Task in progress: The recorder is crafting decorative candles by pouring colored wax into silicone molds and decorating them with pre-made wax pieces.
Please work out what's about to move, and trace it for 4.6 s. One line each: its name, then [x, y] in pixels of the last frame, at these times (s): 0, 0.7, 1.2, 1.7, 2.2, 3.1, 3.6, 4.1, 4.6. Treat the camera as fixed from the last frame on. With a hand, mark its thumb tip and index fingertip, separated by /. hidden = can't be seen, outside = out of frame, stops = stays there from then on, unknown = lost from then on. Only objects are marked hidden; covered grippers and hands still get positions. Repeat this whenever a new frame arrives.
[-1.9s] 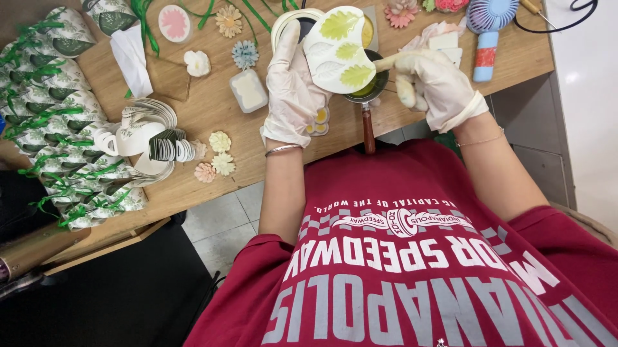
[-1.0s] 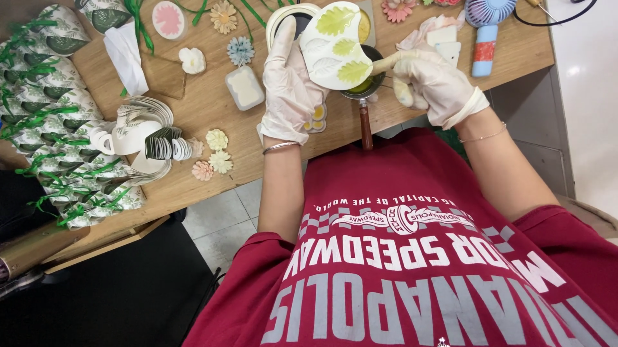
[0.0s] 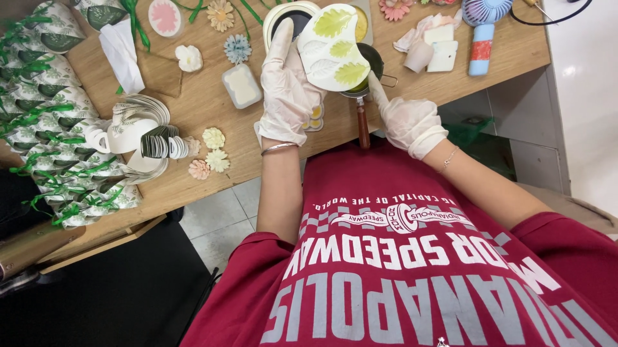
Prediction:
right hand: [391, 115]/[376, 72] [404, 64]/[372, 65] [417, 46]/[376, 51] [423, 44]/[383, 47] [376, 106]/[373, 80] [383, 118]/[371, 96] [396, 108]/[379, 85] [368, 118]/[358, 100] [385, 106]/[376, 97]

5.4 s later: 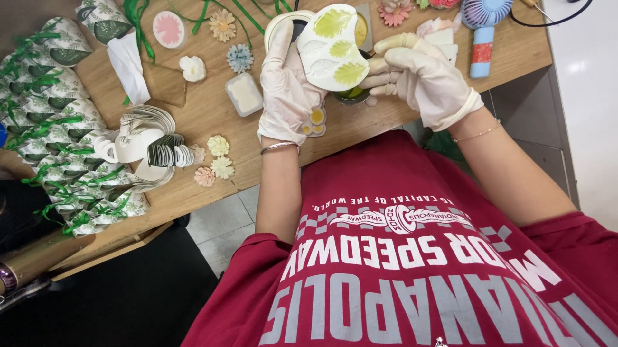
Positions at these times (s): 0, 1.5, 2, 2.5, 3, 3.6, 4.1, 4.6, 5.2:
white silicone leaf mold: [332, 48] [330, 46] [332, 50] [342, 78] [362, 101] [365, 109] stops
small saucepan with wooden handle: [353, 89] [362, 49] stops
left hand: [282, 29]/[311, 17] [277, 27]/[310, 15] [283, 30]/[306, 19] [298, 59]/[321, 46] [322, 90]/[330, 80] [328, 99]/[342, 85] [330, 97]/[344, 84] stops
right hand: [400, 52]/[384, 46] [374, 121]/[371, 103] [389, 68]/[361, 74] [405, 69]/[381, 79] [410, 74]/[392, 85] [395, 85]/[382, 96] [391, 84]/[380, 95] [386, 86]/[381, 92] [385, 86]/[382, 89]

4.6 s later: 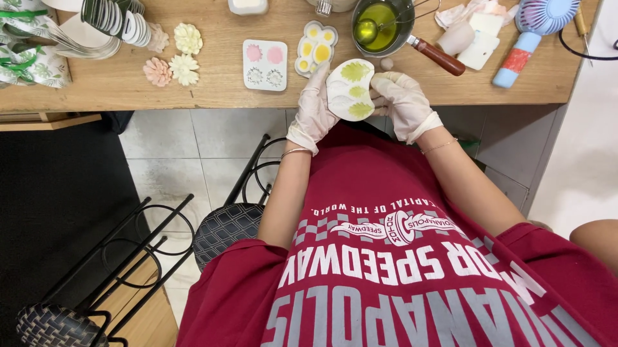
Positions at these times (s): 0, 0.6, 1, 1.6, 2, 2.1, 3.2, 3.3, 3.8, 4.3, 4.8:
white silicone leaf mold: [351, 91] [351, 89] [349, 89] [348, 89] [347, 88] [347, 87] [344, 86] [344, 86] [343, 82] [341, 93] [418, 132]
left hand: [320, 65]/[337, 57] [322, 63]/[340, 59] [321, 64]/[339, 58] [318, 67]/[340, 61] [315, 69]/[338, 65] [314, 70]/[336, 66] [317, 82]/[326, 76] [318, 83]/[326, 77] [320, 85]/[323, 77] [309, 102]/[316, 96] [291, 124]/[302, 119]
right hand: [378, 79]/[369, 83] [377, 78]/[371, 80] [374, 79]/[370, 81] [370, 81]/[368, 81] [369, 79]/[368, 78] [367, 78]/[367, 77] [359, 74]/[362, 73] [359, 74]/[361, 72] [355, 68]/[353, 62] [382, 86]/[378, 84] [459, 67]/[456, 72]

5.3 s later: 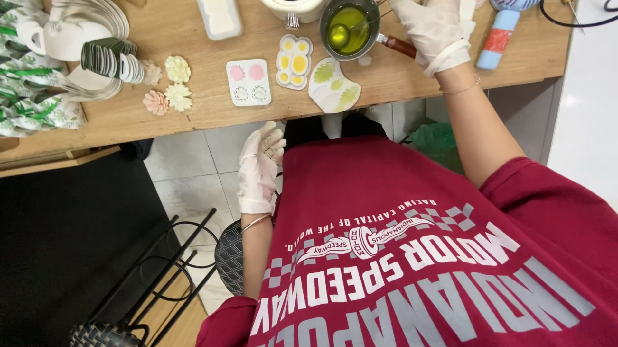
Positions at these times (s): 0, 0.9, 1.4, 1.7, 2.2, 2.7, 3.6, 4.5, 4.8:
metal spoon with wire handle: [365, 20] [404, 45] [443, 67] [439, 63] [433, 67] [433, 108] [433, 113] [434, 61] [437, 64]
left hand: [256, 132]/[272, 126] [249, 103]/[265, 103] [254, 100]/[270, 102] [260, 112]/[275, 113] [267, 113]/[282, 115] [269, 112]/[283, 113] [267, 112]/[281, 113] [256, 113]/[271, 113] [258, 111]/[272, 111]
right hand: outside [408, 27]/[414, 31] [457, 64]/[458, 54] [453, 59]/[452, 49] [463, 68]/[455, 60] [469, 115]/[458, 108] [450, 118]/[449, 108] [459, 56]/[450, 54] [479, 69]/[462, 72]

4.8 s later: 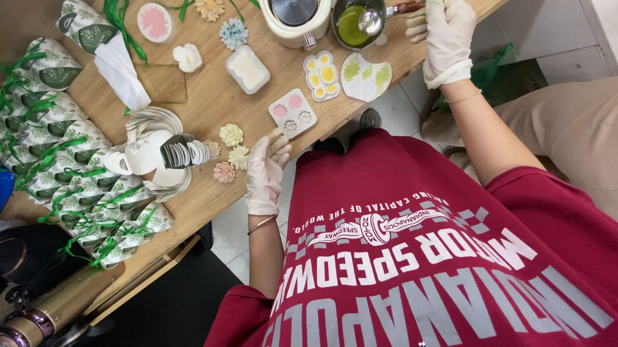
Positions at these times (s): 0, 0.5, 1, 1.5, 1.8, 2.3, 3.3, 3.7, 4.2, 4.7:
metal spoon with wire handle: [392, 16] [383, 64] [378, 59] [378, 59] [376, 54] [382, 47] [372, 16] [369, 21] stops
left hand: [262, 138]/[276, 133] [262, 140]/[276, 134] [261, 141]/[274, 135] [260, 141]/[273, 135] [262, 141]/[275, 135] [262, 140]/[275, 134] [269, 137]/[281, 134] [275, 136]/[285, 132] [267, 145]/[278, 141] [282, 133]/[291, 131]
right hand: outside/[421, 9] [412, 42]/[401, 46] [397, 29]/[389, 38] [396, 23]/[391, 40] [397, 21]/[392, 36] [411, 14]/[403, 29] [413, 17]/[407, 18] [418, 42]/[418, 33] [407, 22]/[413, 10] [396, 18]/outside

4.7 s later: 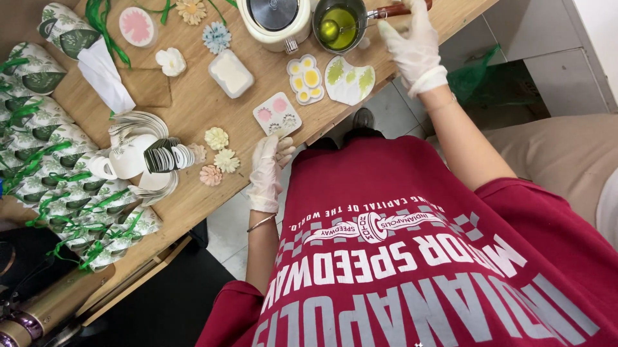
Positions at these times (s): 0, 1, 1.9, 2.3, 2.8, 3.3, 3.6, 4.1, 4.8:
metal spoon with wire handle: [355, 25] [370, 17] [381, 58] [380, 58] [379, 58] [382, 54] [391, 47] [373, 4] [354, 27]
left hand: [270, 137]/[279, 135] [269, 140]/[276, 140] [271, 135]/[280, 132] [271, 136]/[279, 133] [271, 135]/[280, 133] [272, 135]/[281, 134] [272, 136]/[281, 134] [273, 138]/[281, 135] [284, 132]/[293, 132]
right hand: [382, 24]/outside outside [404, 42]/[394, 42] [396, 45]/[387, 45] [393, 47]/[387, 44] [398, 42]/[390, 39] [422, 26]/[410, 28] outside [416, 107]/[408, 105]

